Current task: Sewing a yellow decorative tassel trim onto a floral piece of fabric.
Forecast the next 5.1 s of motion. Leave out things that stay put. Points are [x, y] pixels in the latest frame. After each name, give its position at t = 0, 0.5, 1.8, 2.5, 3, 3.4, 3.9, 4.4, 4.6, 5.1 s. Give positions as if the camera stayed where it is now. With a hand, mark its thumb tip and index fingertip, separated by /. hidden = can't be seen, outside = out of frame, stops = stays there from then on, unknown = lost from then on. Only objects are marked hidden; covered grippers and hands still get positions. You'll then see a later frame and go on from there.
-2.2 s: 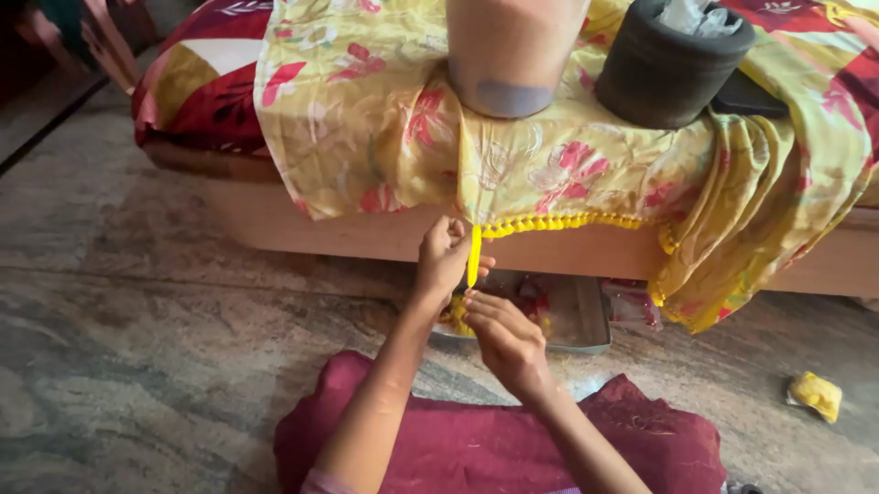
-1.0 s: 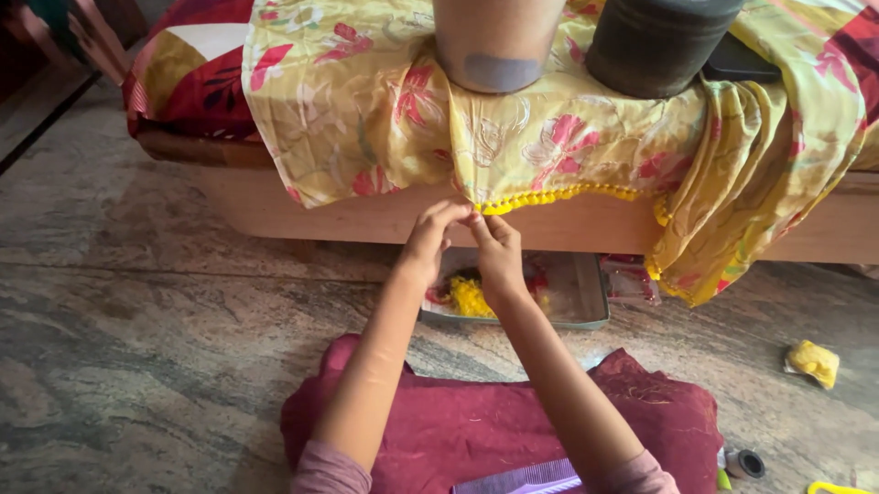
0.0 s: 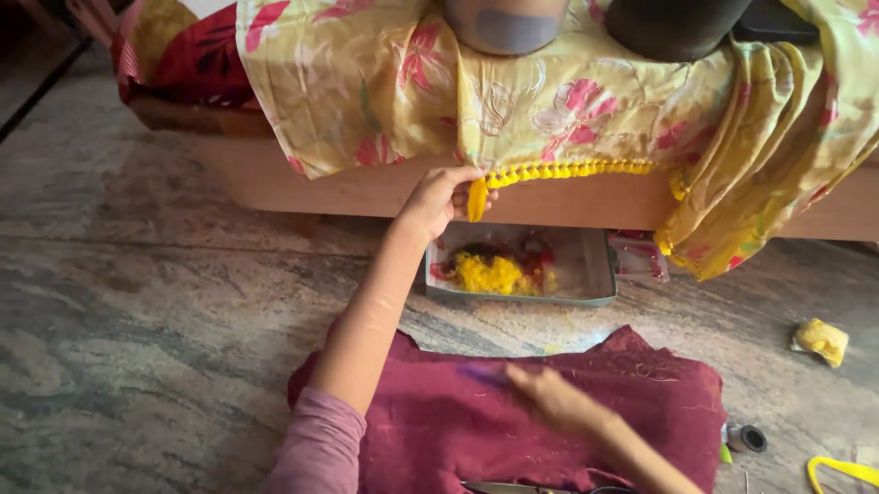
purple comb: [492, 376] [547, 198] [562, 244] [504, 433] [548, 459] stops
yellow thread tassel: [477, 199] [469, 197] [470, 211] [463, 218] [469, 218] [465, 224] [474, 213] [479, 207] [469, 225] [467, 215]
left hand: [476, 170]/[488, 177] [468, 170]/[477, 172] [474, 180]/[481, 187] [468, 198]/[478, 205] [474, 206]/[471, 213] [472, 189]/[482, 195] [473, 193]/[454, 182] [478, 192]/[485, 200] [475, 195]/[483, 197] [474, 194]/[474, 193]
right hand: [518, 390]/[513, 388] [523, 206]/[507, 197] [527, 210]/[509, 210] [510, 383]/[492, 375] [474, 186]/[466, 196] [472, 204]/[461, 203] [475, 192]/[466, 196] [476, 203]/[461, 204] [476, 205]/[461, 201] [529, 192]/[531, 183]

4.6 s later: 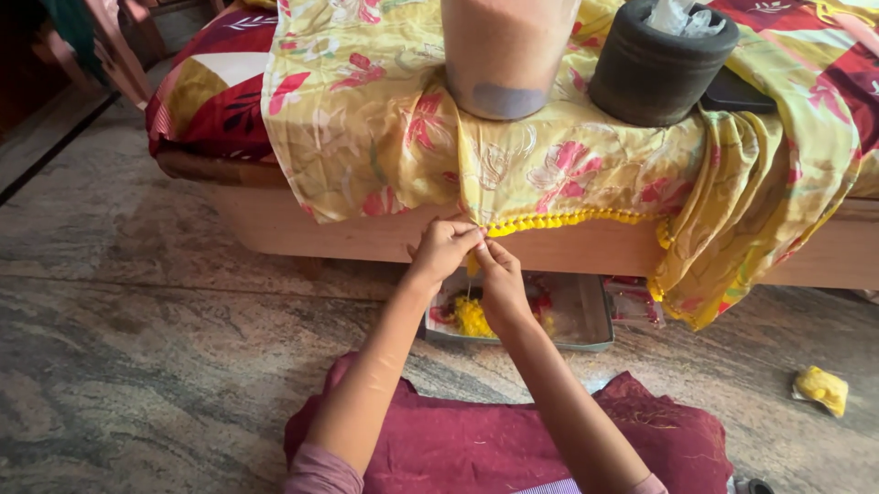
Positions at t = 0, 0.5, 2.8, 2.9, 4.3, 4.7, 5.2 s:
yellow thread tassel: [472, 261] [471, 252] [460, 256] [458, 256] [477, 248] [482, 254] [483, 246]
left hand: [479, 232]/[486, 235] [477, 231]/[478, 230] [462, 235]/[459, 232] [463, 234]/[459, 231] [481, 231]/[481, 230] [482, 234]/[490, 237] [486, 241]/[485, 241]
right hand: [480, 242]/[465, 238] [530, 230]/[532, 222] unknown

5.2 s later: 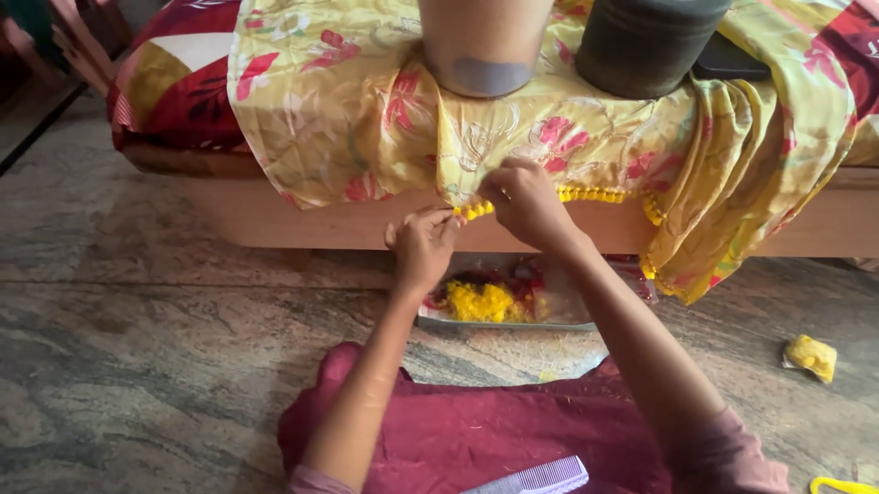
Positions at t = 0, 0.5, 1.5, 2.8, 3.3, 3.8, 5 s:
right hand: [485, 189]/[482, 190] [432, 191]/[429, 186] [481, 219]/[473, 213] [477, 222]/[474, 214] [443, 192]/[442, 187] [464, 217]/[463, 209] [479, 201]/[478, 201]

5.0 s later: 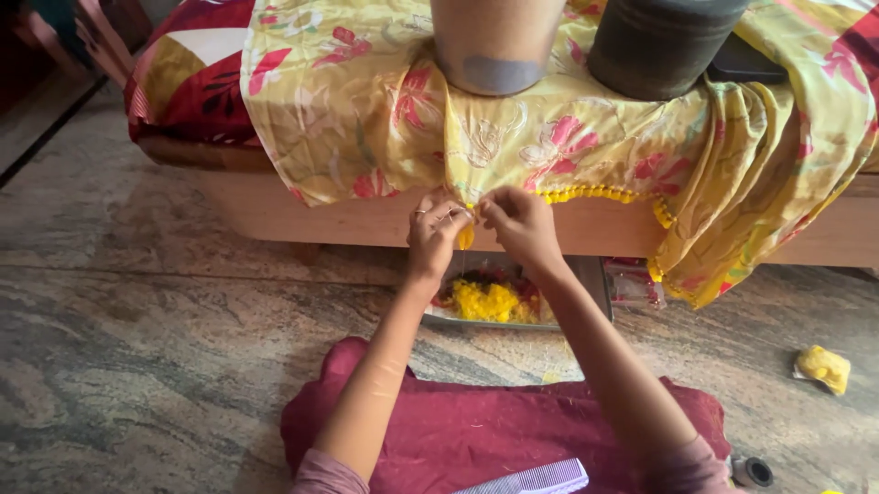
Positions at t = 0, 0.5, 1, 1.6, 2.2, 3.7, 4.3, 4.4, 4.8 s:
yellow thread tassel: [466, 235] [473, 221] [468, 234] [476, 233] [473, 237] [475, 228] [483, 227] [482, 229] [486, 214]
left hand: [465, 211]/[469, 215] [478, 224]/[464, 214] [466, 208]/[464, 206] [470, 205]/[467, 200] [470, 208]/[468, 204] [477, 197]/[472, 195] [478, 199]/[473, 200] [476, 200]/[472, 200] [473, 189]/[469, 188]
right hand: [483, 205]/[482, 205] [481, 208]/[476, 210] [488, 215]/[486, 215] [483, 214]/[484, 204] [477, 221]/[488, 212] [486, 200]/[494, 192] [501, 204]/[501, 199] stops

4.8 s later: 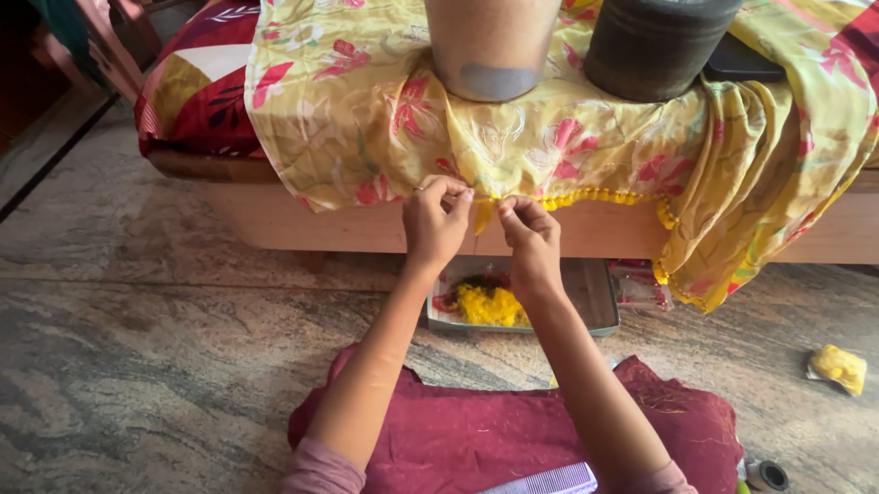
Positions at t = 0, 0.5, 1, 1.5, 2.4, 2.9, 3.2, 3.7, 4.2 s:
yellow thread tassel: [483, 217] [498, 216] [485, 242] [476, 218] [460, 222] [460, 222] [460, 222] [486, 242] [488, 278]
thin metal needle: hidden hidden hidden hidden hidden hidden hidden [604, 318] [524, 282]
left hand: [471, 192]/[467, 192] [491, 191]/[477, 204] [482, 223]/[481, 215] [476, 222]/[475, 209] [419, 369]/[421, 359] [424, 361]/[427, 354] [446, 313]/[434, 293] [498, 240]/[491, 233] [491, 262]/[495, 257]
right hand: [500, 208]/[500, 207] [522, 190]/[522, 189] [498, 198]/[499, 195] [586, 331]/[585, 332] [613, 280]/[613, 283] [642, 282]/[636, 283] [645, 335]/[648, 328] [584, 311]/[589, 313] [535, 291]/[536, 276]

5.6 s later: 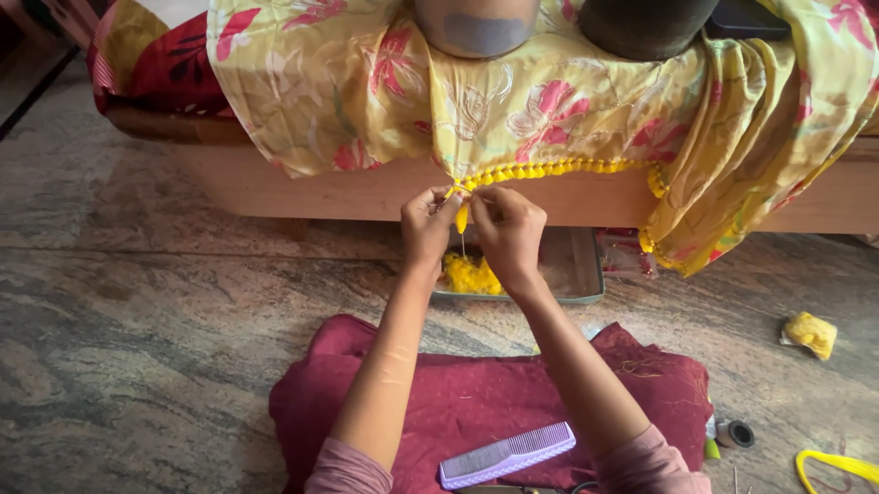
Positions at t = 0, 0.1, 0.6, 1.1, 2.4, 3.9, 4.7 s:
left hand: [458, 194]/[459, 189] [458, 196]/[460, 191] [461, 198]/[464, 194] [465, 198]/[468, 197] [464, 198]/[470, 199] [450, 179]/[448, 180] [463, 177]/[464, 181]
right hand: [475, 197]/[478, 192] [474, 197]/[476, 192] [469, 202]/[464, 200] [571, 346]/[567, 346] [479, 192]/[475, 191] stops

